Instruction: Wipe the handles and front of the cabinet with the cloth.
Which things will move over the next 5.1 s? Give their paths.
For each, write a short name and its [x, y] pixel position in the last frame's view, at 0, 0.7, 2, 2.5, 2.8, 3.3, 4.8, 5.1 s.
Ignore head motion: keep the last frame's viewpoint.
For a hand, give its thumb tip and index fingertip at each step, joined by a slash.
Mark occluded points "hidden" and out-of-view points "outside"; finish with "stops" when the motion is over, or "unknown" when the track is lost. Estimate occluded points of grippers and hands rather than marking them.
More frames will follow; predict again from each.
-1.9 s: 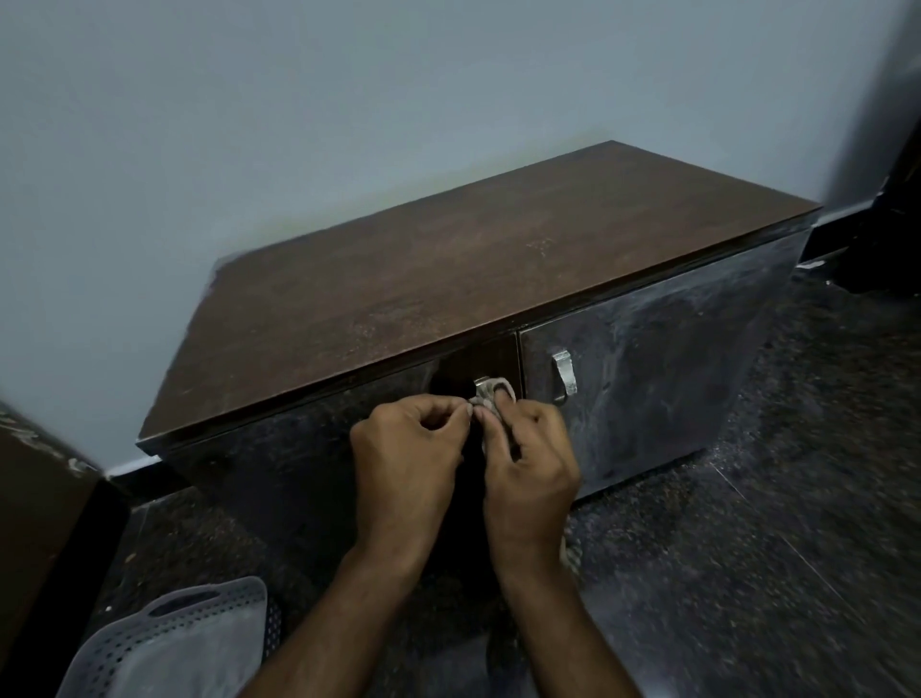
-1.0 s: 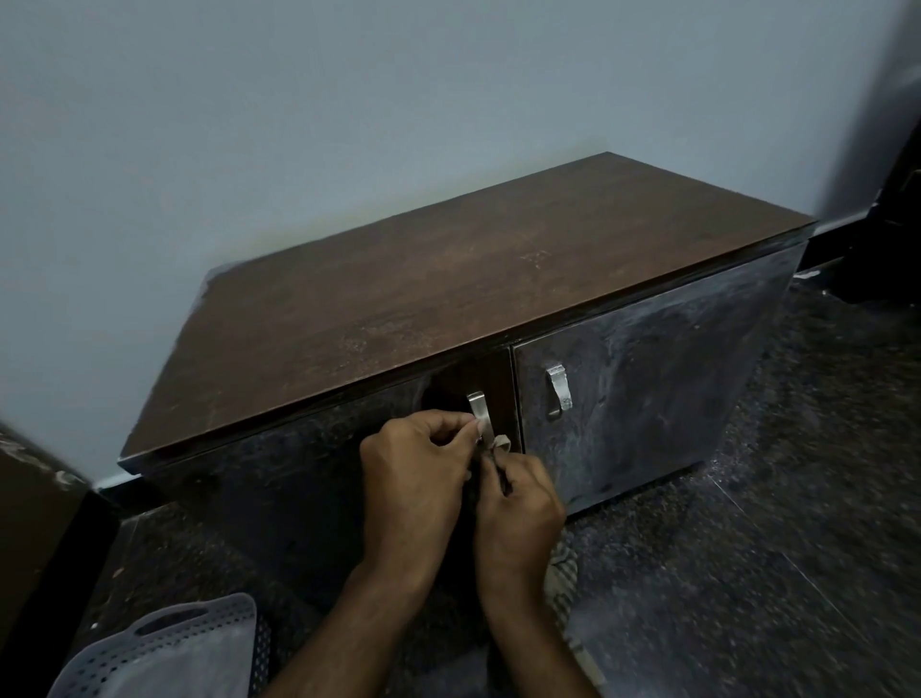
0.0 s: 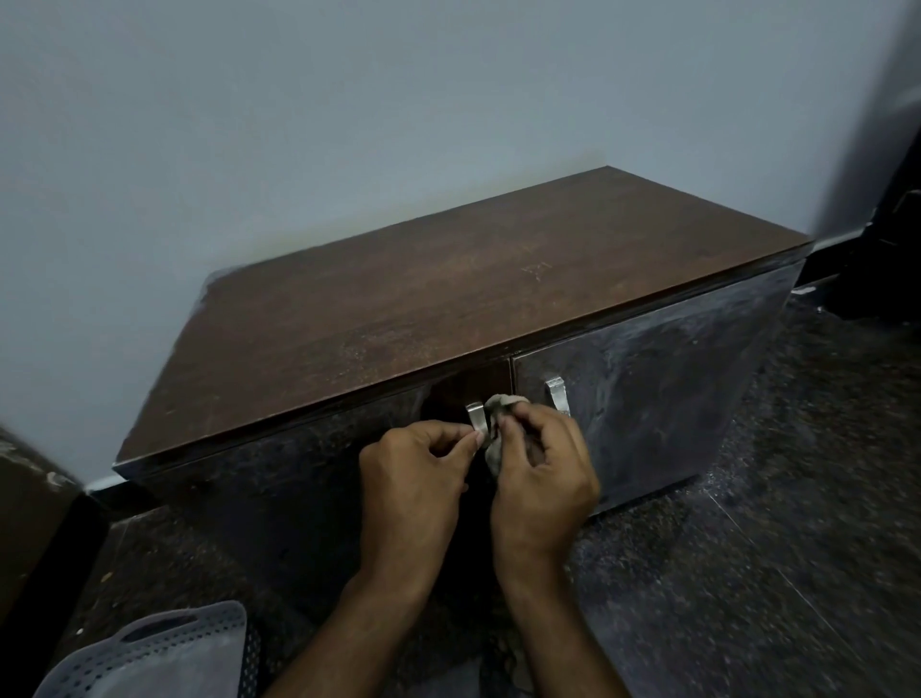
checkered cloth: [497, 439] [483, 398] [519, 636] [489, 501] [472, 468] [473, 424] [548, 473] [526, 488]
left hand: [484, 433]/[485, 430] [470, 429]/[486, 425] [478, 423]/[481, 425] [478, 427]/[482, 427] [470, 416]/[471, 418] [450, 418]/[454, 419] [541, 394]/[548, 404] [514, 386]/[504, 371]
right hand: [509, 418]/[513, 406] [487, 423]/[484, 405] [505, 443]/[476, 438] [498, 462]/[494, 436] [482, 434]/[481, 412] [470, 441]/[469, 428] [539, 436]/[548, 372] [543, 385]/[548, 352]

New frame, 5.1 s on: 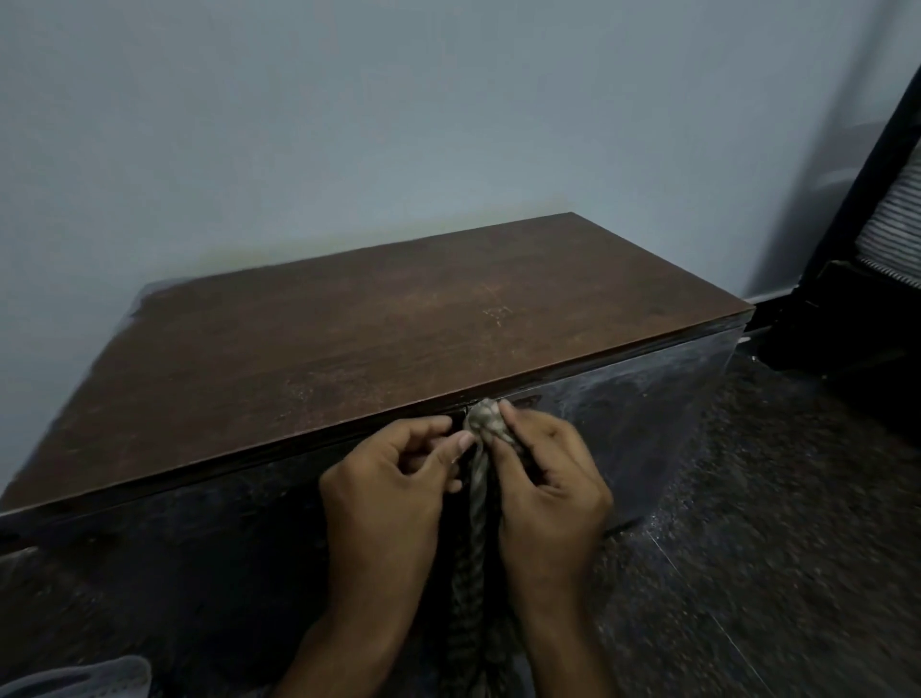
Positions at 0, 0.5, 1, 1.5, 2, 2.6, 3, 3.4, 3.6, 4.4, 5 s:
checkered cloth: [473, 547] [465, 435] [489, 575] [498, 583] [499, 588] [501, 593] [507, 583] [484, 463] [490, 454] [499, 522] [496, 532]
left hand: [467, 437]/[458, 421] [460, 445]/[459, 427] [471, 451]/[471, 433] [472, 451]/[470, 431] [505, 483]/[507, 443] [505, 475]/[509, 437] [484, 479]/[503, 437] [451, 473]/[473, 439] [458, 474]/[479, 440] stops
right hand: [497, 435]/[504, 403] [484, 450]/[481, 430] [536, 442]/[552, 419] [534, 459]/[536, 437] [535, 480]/[537, 464] [535, 444]/[546, 421] [531, 449]/[542, 424] [498, 469]/[507, 447] [485, 471]/[491, 458] [543, 425]/[573, 409] [536, 434]/[541, 427]

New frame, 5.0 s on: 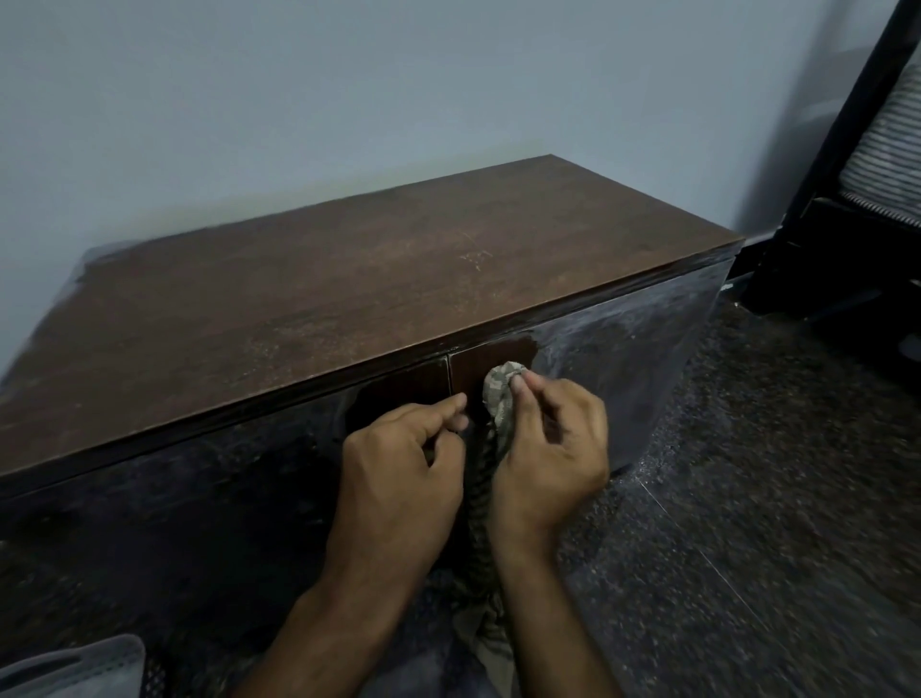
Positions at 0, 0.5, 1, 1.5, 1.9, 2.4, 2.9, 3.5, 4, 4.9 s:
checkered cloth: [485, 482] [503, 400] [501, 548] [512, 548] [485, 518] [472, 416] [472, 407] [481, 424] [486, 582] [507, 598]
left hand: [444, 425]/[466, 388] [456, 422]/[476, 393] [489, 456]/[510, 387] [497, 457]/[517, 389] [454, 434]/[477, 398] [428, 424]/[457, 409] [428, 427]/[457, 403] [446, 436]/[472, 411] [465, 457]/[497, 383] [481, 462]/[500, 365]
right hand: [522, 381]/[528, 372] [494, 415]/[512, 400] [524, 406]/[499, 410] [520, 398]/[506, 397] [491, 443]/[502, 435] [464, 433]/[466, 424] [466, 422]/[466, 421] [461, 447]/[459, 442] [534, 411]/[525, 393] [511, 419]/[498, 409]

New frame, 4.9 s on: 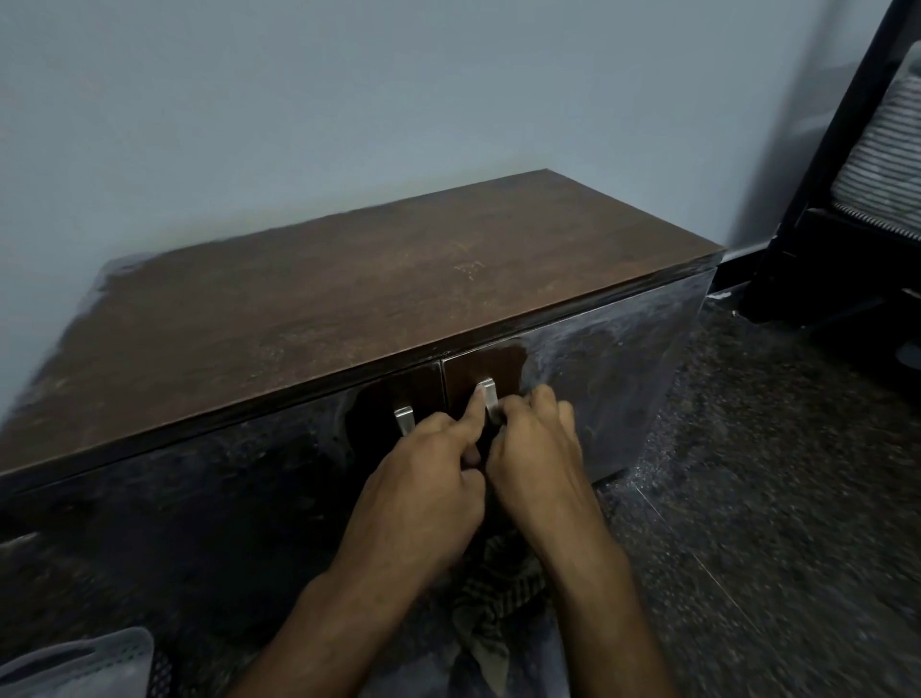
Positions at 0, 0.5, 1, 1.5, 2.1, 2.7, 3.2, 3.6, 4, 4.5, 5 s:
checkered cloth: [497, 590] [510, 553] [475, 576] [497, 398] [475, 581] [478, 599] [472, 602] [468, 600] [467, 599] [470, 604] [492, 393]
left hand: [471, 460]/[490, 368] [468, 451]/[478, 372] [465, 451]/[475, 370] [470, 453]/[482, 378] [472, 464]/[489, 385] [482, 460]/[488, 374] [478, 463]/[485, 382] [460, 446]/[470, 374] [460, 445]/[469, 372] [451, 442]/[461, 369] [457, 458]/[469, 376]
right hand: [501, 420]/[491, 411] [520, 426]/[512, 408] [488, 433]/[494, 427] [492, 419]/[502, 406] [491, 442]/[500, 430] [502, 429]/[513, 415] [497, 431]/[508, 419] [495, 444]/[502, 431] [491, 443]/[500, 435] [492, 405]/[492, 394] [493, 412]/[493, 405]

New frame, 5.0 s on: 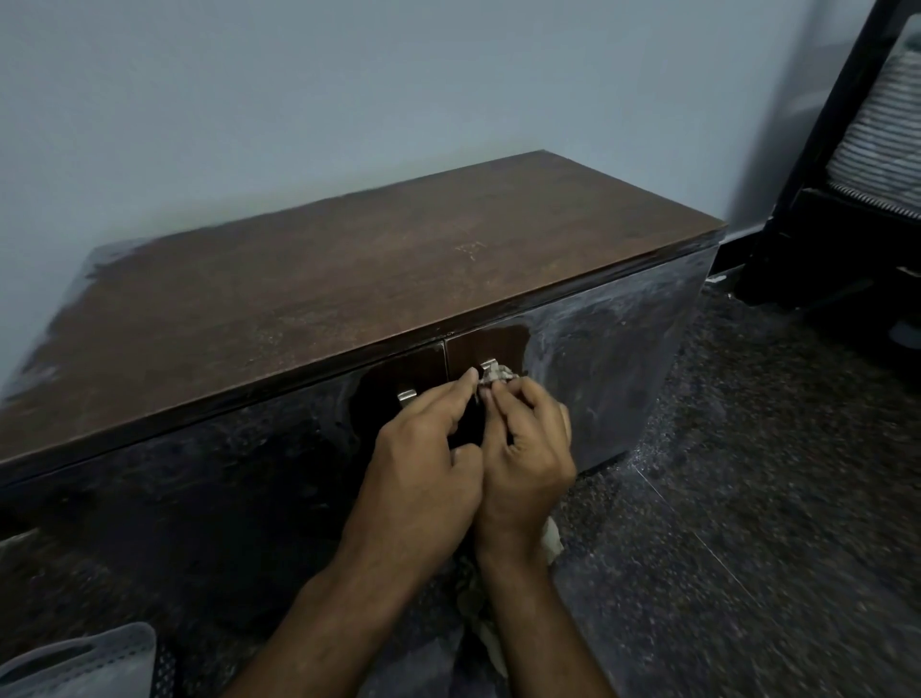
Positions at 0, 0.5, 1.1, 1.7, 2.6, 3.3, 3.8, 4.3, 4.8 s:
checkered cloth: [497, 376] [503, 425] [469, 503] [501, 539] [508, 548] stops
left hand: [463, 441]/[473, 357] [456, 435]/[466, 361] [409, 435]/[432, 369] [378, 428]/[407, 362] [359, 424]/[386, 365] [367, 428]/[394, 367] [367, 424]/[394, 366] [356, 420]/[386, 363] [362, 417]/[389, 362]
right hand: [497, 395]/[497, 387] [494, 412]/[513, 403] [493, 424]/[500, 414] [442, 386]/[443, 373] [440, 402]/[439, 390] [451, 412]/[446, 400] [444, 413]/[438, 403] [431, 433]/[429, 425] [427, 447]/[428, 434]

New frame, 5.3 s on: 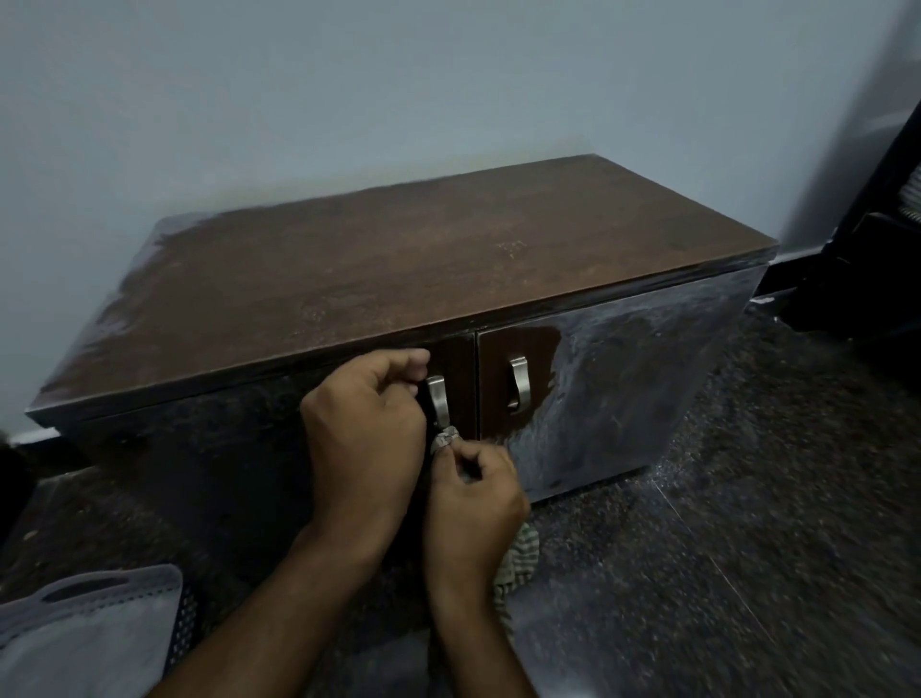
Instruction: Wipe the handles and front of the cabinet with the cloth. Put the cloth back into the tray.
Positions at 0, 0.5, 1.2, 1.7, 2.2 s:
checkered cloth: [515, 557] [374, 519] [285, 570] outside outside
left hand: [387, 391]/[425, 348] [400, 683]/[417, 640] [268, 570]/[298, 541] outside outside
right hand: [449, 450]/[443, 451] [390, 410]/[382, 401] [309, 543]/[284, 573] [52, 678]/[62, 646] outside

